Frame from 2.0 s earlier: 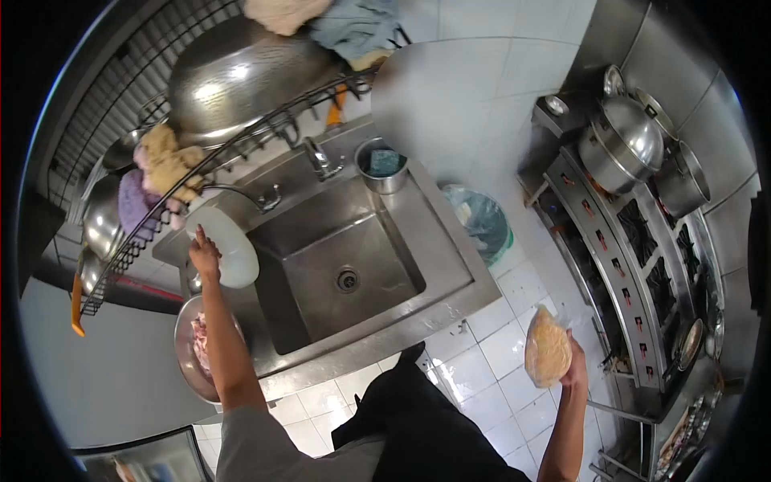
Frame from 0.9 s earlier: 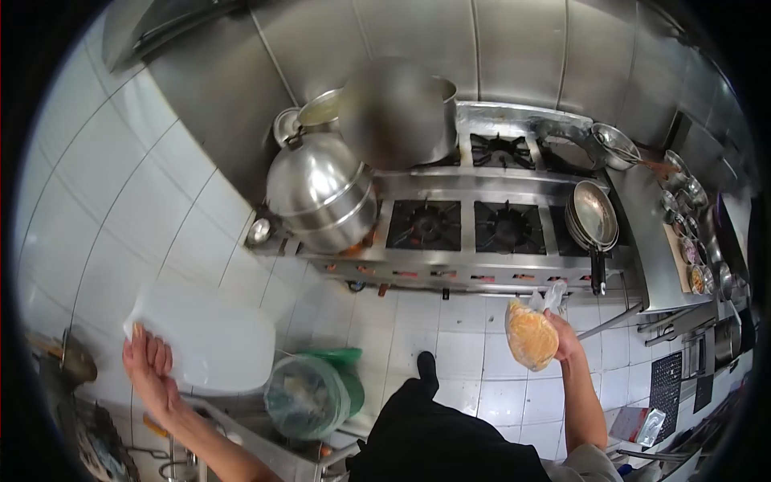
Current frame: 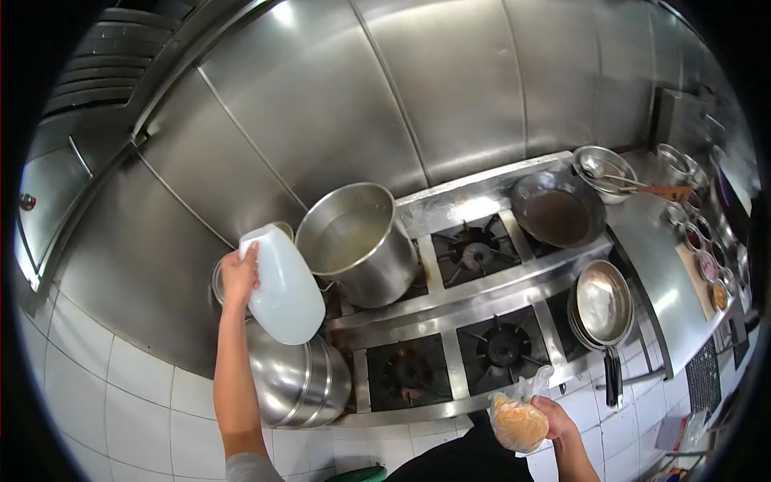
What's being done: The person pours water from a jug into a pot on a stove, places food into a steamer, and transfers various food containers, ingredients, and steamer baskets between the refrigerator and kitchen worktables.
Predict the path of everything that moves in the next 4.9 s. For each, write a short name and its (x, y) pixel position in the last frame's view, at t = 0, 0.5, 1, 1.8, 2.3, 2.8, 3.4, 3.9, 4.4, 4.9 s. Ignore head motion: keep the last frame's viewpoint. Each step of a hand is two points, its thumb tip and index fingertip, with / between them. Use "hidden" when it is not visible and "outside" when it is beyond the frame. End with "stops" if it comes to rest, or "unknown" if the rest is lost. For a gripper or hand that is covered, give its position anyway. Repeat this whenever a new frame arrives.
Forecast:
white plastic water jug: (283, 287) (283, 285) (273, 282) (204, 242) hidden hidden hidden hidden hidden hidden
plastic bag of orange food: (519, 421) (516, 387) (510, 387) (489, 387) (344, 431) outside outside outside (360, 417) (270, 339)
domed steel steamer lid: (275, 376) (275, 376) (275, 376) (275, 376) (275, 376) (275, 376) (275, 376) (275, 376) (263, 361) (225, 355)
left hand: (256, 244)/(257, 258) (310, 237)/(290, 246) (306, 246)/(284, 243) (255, 210)/(241, 209) unknown
right hand: (534, 397)/(522, 404) (525, 359)/(515, 371) (518, 362)/(510, 373) (494, 369)/(490, 372) (350, 446)/(356, 447) outside outside outside (363, 396)/(367, 405) (264, 327)/(282, 328)

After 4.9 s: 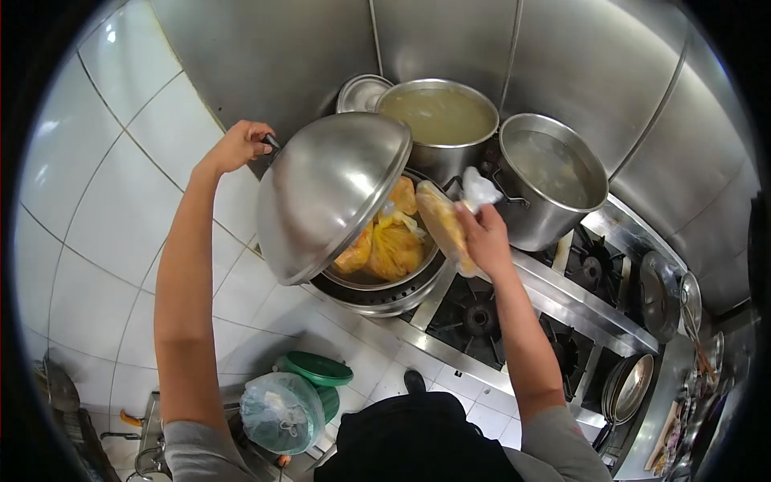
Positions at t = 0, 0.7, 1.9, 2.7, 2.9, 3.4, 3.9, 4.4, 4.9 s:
domed steel steamer lid: (331, 193) (381, 232) (372, 234) (336, 286) stops
left hand: (271, 149)/(273, 143) (362, 184)/(363, 175) (363, 182)/(360, 176) outside outside outside outside outside unknown
right hand: (457, 209)/(470, 223) (472, 342)/(469, 337) (421, 273)/(442, 231) (312, 463)/(305, 456) outside outside unknown

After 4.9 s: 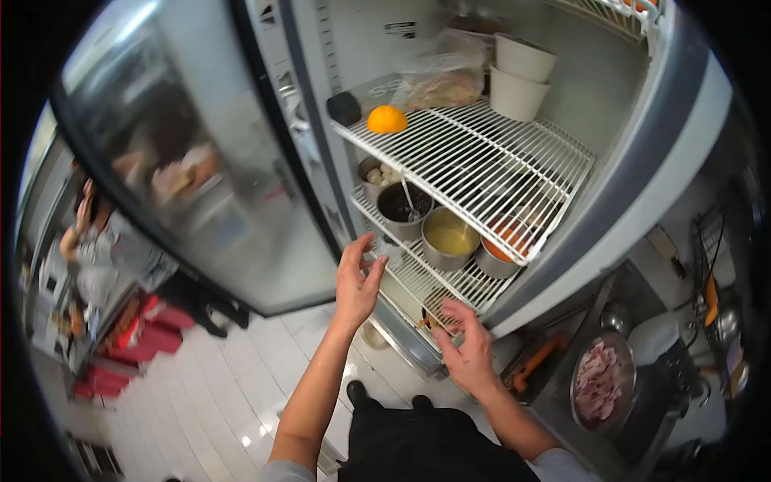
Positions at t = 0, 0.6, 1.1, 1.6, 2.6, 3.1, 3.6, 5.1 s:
steel cup of yellow sauce: (449, 239) (451, 233) (434, 258) (357, 444) outside outside outside hidden
steel cup of black sauce with spoon: (405, 208) (399, 205) (386, 200) (395, 333) outside outside outside hidden
left hand: (385, 261)/(374, 238) (394, 223)/(384, 216) (370, 216)/(369, 196) (374, 326)/(376, 319) outside outside outside outside
right hand: (438, 335)/(449, 307) (434, 259)/(448, 253) (404, 284)/(430, 284) (322, 453)/(335, 459) outside outside outside outside

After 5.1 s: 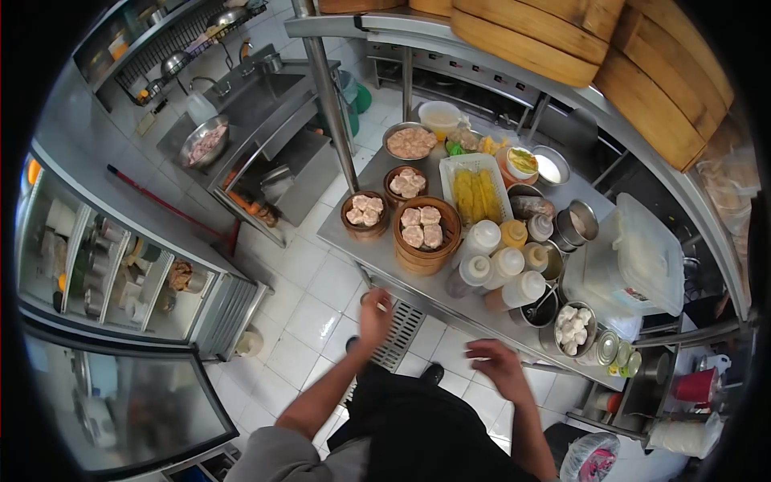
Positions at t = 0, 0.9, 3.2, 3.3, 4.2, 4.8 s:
small bamboo dumpling basket: (365, 214) (365, 214) (365, 214) (365, 214) (365, 216) (372, 233)
small bamboo dumpling basket: (407, 186) (407, 186) (407, 186) (407, 186) (389, 187) (375, 210)
left hand: (394, 301)/(395, 289) (391, 231)/(407, 228) unknown
right hand: (479, 360)/(478, 344) (404, 285)/(437, 262) unknown

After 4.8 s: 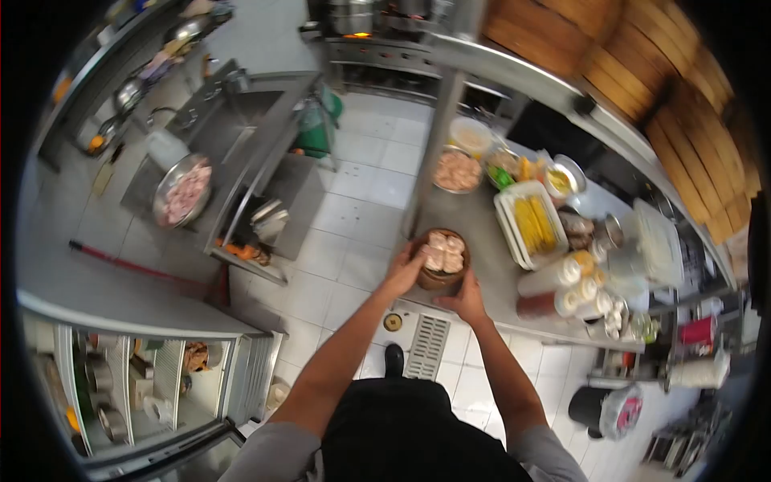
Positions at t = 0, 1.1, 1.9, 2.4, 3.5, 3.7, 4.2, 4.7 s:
small bamboo dumpling basket: (440, 276) (61, 352) (54, 324) stops
small bamboo dumpling basket: (442, 253) (43, 338) (38, 317) stops
steel cup of orange food: (100, 336) (100, 336) (98, 337) (98, 378) (488, 270) (493, 258) hidden hidden
steel cup of brown sauce: (111, 422) (111, 422) (91, 381) (94, 398) (443, 259) (455, 240) stops
steel cup of tofu: hidden hidden hidden hidden hidden hidden (96, 350) (87, 332)
right hand: (438, 297)/(463, 258) (59, 368)/(44, 333) (106, 345)/(101, 329) (112, 389)/(107, 377) (484, 293)/(490, 286) (489, 290)/(498, 273) (342, 327)/(342, 318) (210, 366)/(208, 356)

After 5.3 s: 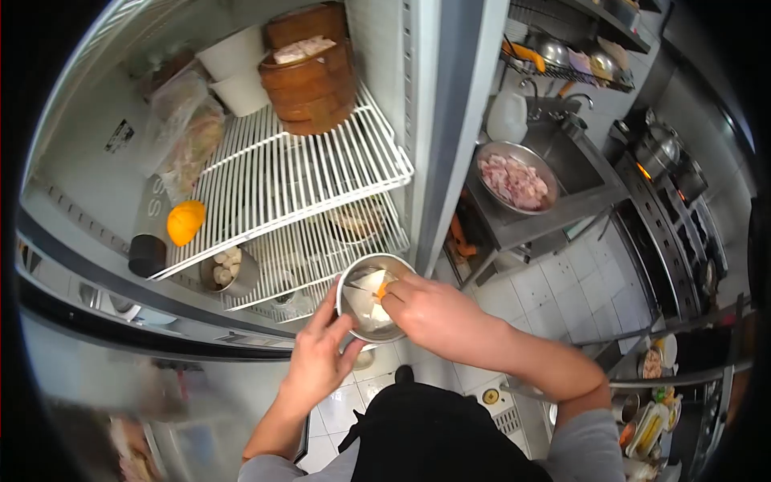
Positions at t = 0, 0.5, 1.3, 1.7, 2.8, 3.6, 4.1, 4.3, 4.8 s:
steel cup of tofu: (376, 298) (525, 331) (617, 287) (622, 257) (586, 170) (540, 300) (346, 230) (340, 180) (346, 173)
left hand: (358, 341)/(353, 326) (471, 349)/(480, 341) (586, 305)/(590, 293) (603, 271)/(606, 257) (591, 158)/(597, 175) (527, 327)/(512, 317) (355, 242)/(339, 240) (323, 209)/(306, 187) (302, 250)/(290, 242)
right hand: (403, 317)/(400, 309) (503, 327)/(505, 320) (626, 390)/(635, 383) (617, 284)/(622, 275) (595, 183)/(595, 173) (556, 320)/(558, 294) (483, 373)/(473, 360) (457, 382)/(450, 366) (449, 377)/(445, 360)

